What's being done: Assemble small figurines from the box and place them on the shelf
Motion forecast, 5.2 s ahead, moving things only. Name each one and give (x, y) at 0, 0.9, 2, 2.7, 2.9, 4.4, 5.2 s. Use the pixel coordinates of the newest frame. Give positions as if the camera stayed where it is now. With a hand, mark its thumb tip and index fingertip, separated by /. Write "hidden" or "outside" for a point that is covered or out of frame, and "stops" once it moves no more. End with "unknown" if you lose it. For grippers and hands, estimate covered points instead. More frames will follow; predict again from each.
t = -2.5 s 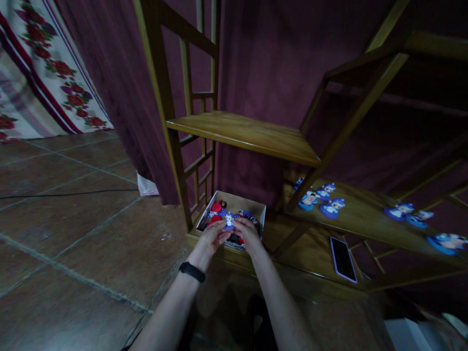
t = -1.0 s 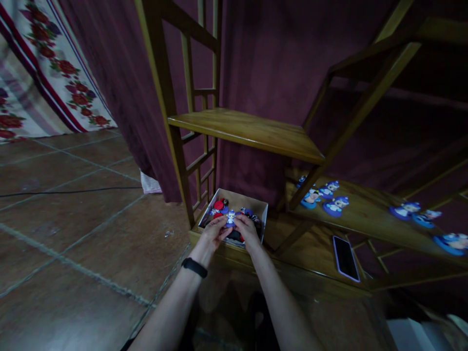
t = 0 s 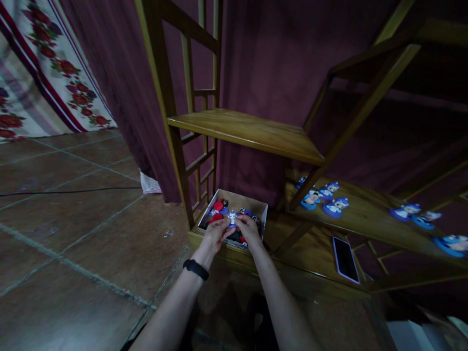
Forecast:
left hand: (231, 222)/(231, 221) (232, 225)/(234, 227) (233, 224)/(231, 220) (235, 224)/(232, 219) (234, 224)/(232, 219) (238, 226)/(241, 218) (235, 219)/(234, 217)

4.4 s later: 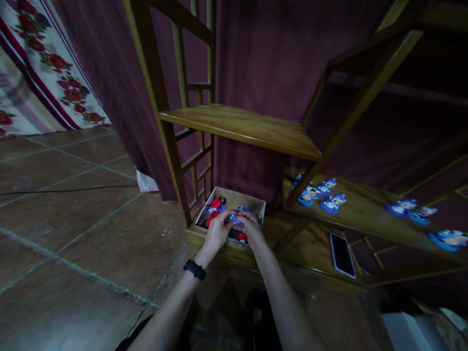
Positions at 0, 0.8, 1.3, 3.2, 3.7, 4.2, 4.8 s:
purple and white figurine: (234, 217) (232, 218) (230, 222) (225, 230) (213, 288) (229, 313) (228, 307)
left hand: (235, 224)/(238, 216) (232, 217)/(231, 214) (230, 215)/(229, 218) (222, 220)/(226, 228) (210, 274)/(215, 279) (225, 307)/(226, 301) (224, 303)/(224, 297)
right hand: (237, 217)/(238, 215) (238, 211)/(236, 215) (234, 216)/(234, 220) (228, 225)/(228, 228) (226, 284)/(220, 281) (238, 322)/(236, 310) (236, 311)/(236, 300)

